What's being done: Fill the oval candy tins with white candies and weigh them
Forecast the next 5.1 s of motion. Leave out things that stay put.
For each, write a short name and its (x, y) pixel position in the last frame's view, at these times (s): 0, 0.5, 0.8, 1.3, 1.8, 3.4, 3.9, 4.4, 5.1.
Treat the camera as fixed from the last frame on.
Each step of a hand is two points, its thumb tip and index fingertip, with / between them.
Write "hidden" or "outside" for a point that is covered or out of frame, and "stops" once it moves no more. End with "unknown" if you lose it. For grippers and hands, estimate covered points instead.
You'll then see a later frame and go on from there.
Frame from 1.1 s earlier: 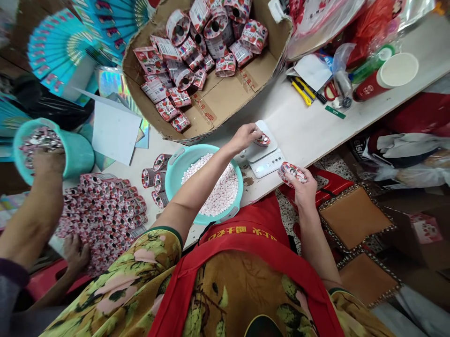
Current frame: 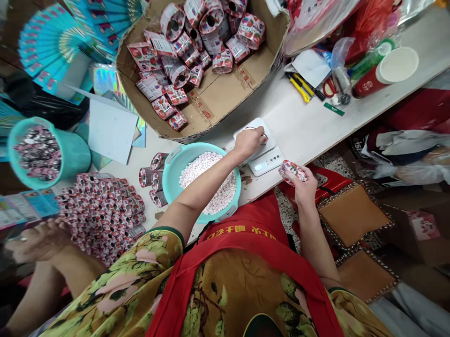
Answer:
oval strawberry-print candy tin: (256, 134) (257, 135) (257, 135) (257, 135) (253, 132) (144, 157) stops
oval strawberry-print candy tin: (294, 171) (292, 169) (296, 170) (293, 169) (288, 162) (252, 135) stops
oval strawberry-print candy tin: hidden hidden hidden hidden hidden (210, 55) (239, 161) (209, 183) (208, 181)
left hand: (265, 138)/(263, 138) (244, 146)/(238, 146) (242, 153)/(241, 147) (215, 133)/(217, 144) (243, 138)/(245, 139) (228, 198)/(232, 186) (218, 172)/(217, 170) unknown
right hand: (286, 172)/(295, 165) (285, 170)/(293, 164) (288, 171)/(297, 163) (286, 170)/(295, 162) (279, 163)/(291, 154) (218, 68)/(223, 62) (241, 159)/(248, 149) (210, 189)/(207, 179) (208, 186)/(210, 178)

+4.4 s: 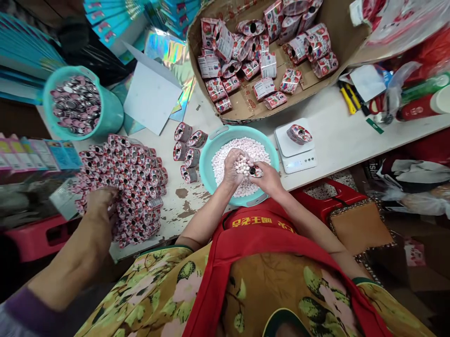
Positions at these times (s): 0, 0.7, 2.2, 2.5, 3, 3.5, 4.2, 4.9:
oval strawberry-print candy tin: (300, 134) (300, 134) (300, 134) (300, 134) (300, 134) (301, 135) (166, 156) (167, 156)
oval strawberry-print candy tin: (255, 170) (254, 168) (263, 164) (263, 164) (274, 184) (326, 173) (299, 137) (299, 137)
oval strawberry-print candy tin: (275, 100) (275, 100) (275, 100) (275, 100) (275, 100) (275, 100) (275, 100) (299, 93)
right hand: (251, 177)/(250, 167) (250, 173)/(252, 166) (253, 168)/(255, 160) (255, 171)/(256, 158) (269, 193)/(267, 178) (320, 176)/(324, 168) (299, 93)/(309, 83) (309, 81)/(301, 92)

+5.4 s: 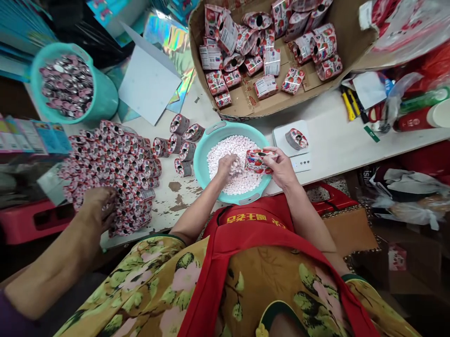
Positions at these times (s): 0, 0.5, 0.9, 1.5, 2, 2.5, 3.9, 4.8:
oval strawberry-print candy tin: (259, 161) (243, 167) (242, 164) (246, 160) (250, 160) (253, 161) (332, 181) (335, 180)
left hand: (238, 156)/(235, 160) (234, 144)/(232, 155) (236, 140)/(234, 151) (237, 131)/(237, 145) (243, 128)/(242, 140) (233, 123)/(236, 134) (284, 130)/(280, 132) (298, 138)/(301, 141)
right hand: (264, 156)/(263, 149) (241, 176)/(241, 163) (239, 171)/(239, 163) (241, 166)/(241, 157) (242, 164)/(243, 154) (245, 167)/(248, 154) (325, 183)/(335, 176) (326, 179)/(335, 173)

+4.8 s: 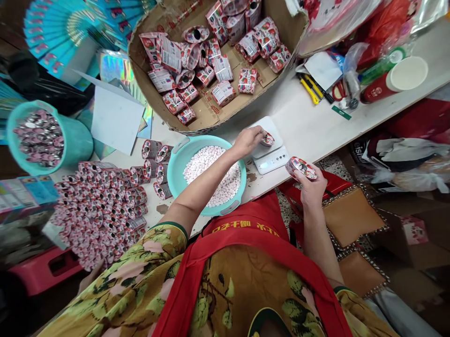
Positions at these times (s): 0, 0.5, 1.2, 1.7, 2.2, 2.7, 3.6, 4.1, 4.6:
oval strawberry-print candy tin: (266, 139) (189, 131) (131, 160) stops
oval strawberry-print candy tin: (302, 169) (269, 139) (262, 135) stops
oval strawberry-print candy tin: (223, 93) (223, 93) (220, 94) (212, 89) (231, 162) (212, 175) (212, 169) stops
left hand: (259, 136)/(263, 138) (179, 140)/(182, 138) (176, 163)/(179, 163) (226, 169)/(223, 169) (199, 160)/(206, 167) (187, 158)/(193, 163) (188, 147)/(194, 155) (190, 145)/(198, 151) (176, 143)/(186, 149)
right hand: (293, 171)/(303, 162) (264, 144)/(274, 135) (221, 93)/(219, 84) (211, 97)/(213, 80) (224, 164)/(230, 150) (207, 184)/(206, 173) (209, 178)/(207, 168) (210, 176)/(207, 166) (205, 178)/(205, 166)

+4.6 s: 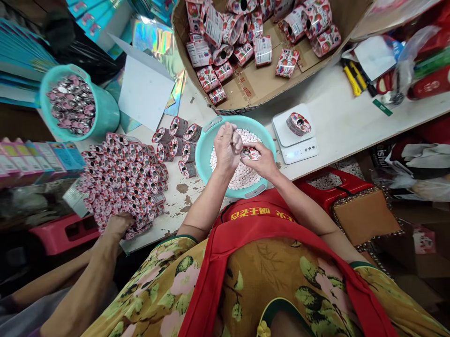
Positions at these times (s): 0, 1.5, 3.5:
oval strawberry-print candy tin: (249, 153) (327, 165) (190, 182)
left hand: (225, 118)/(233, 126) (286, 110)/(280, 115) (210, 159)/(210, 159)
right hand: (243, 159)/(243, 147) (333, 164)/(343, 155) (328, 141)/(332, 137)

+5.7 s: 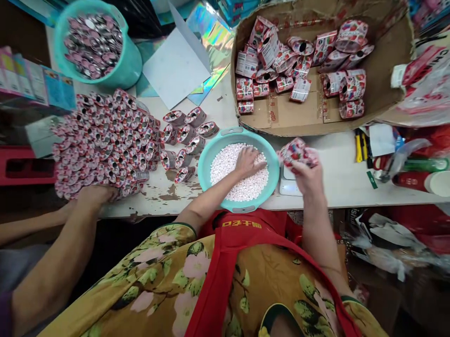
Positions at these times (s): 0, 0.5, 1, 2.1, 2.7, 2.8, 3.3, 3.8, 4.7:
oval strawberry-print candy tin: (297, 154) (262, 179) (249, 175) (257, 173) (261, 172) (261, 172) (262, 174) (309, 167) (308, 166)
left hand: (265, 166)/(261, 156) (248, 165)/(244, 168) (253, 159)/(248, 161) (268, 152)/(260, 155) (276, 147)/(265, 156) (274, 144)/(264, 155) (263, 142)/(256, 152) (266, 174)/(260, 165) (259, 169)/(256, 172)
right hand: (293, 161)/(301, 149) (256, 185)/(258, 174) (245, 182)/(249, 175) (249, 177)/(254, 168) (255, 176)/(258, 167) (255, 176)/(258, 166) (261, 179)/(265, 168) (313, 160)/(329, 154) unknown

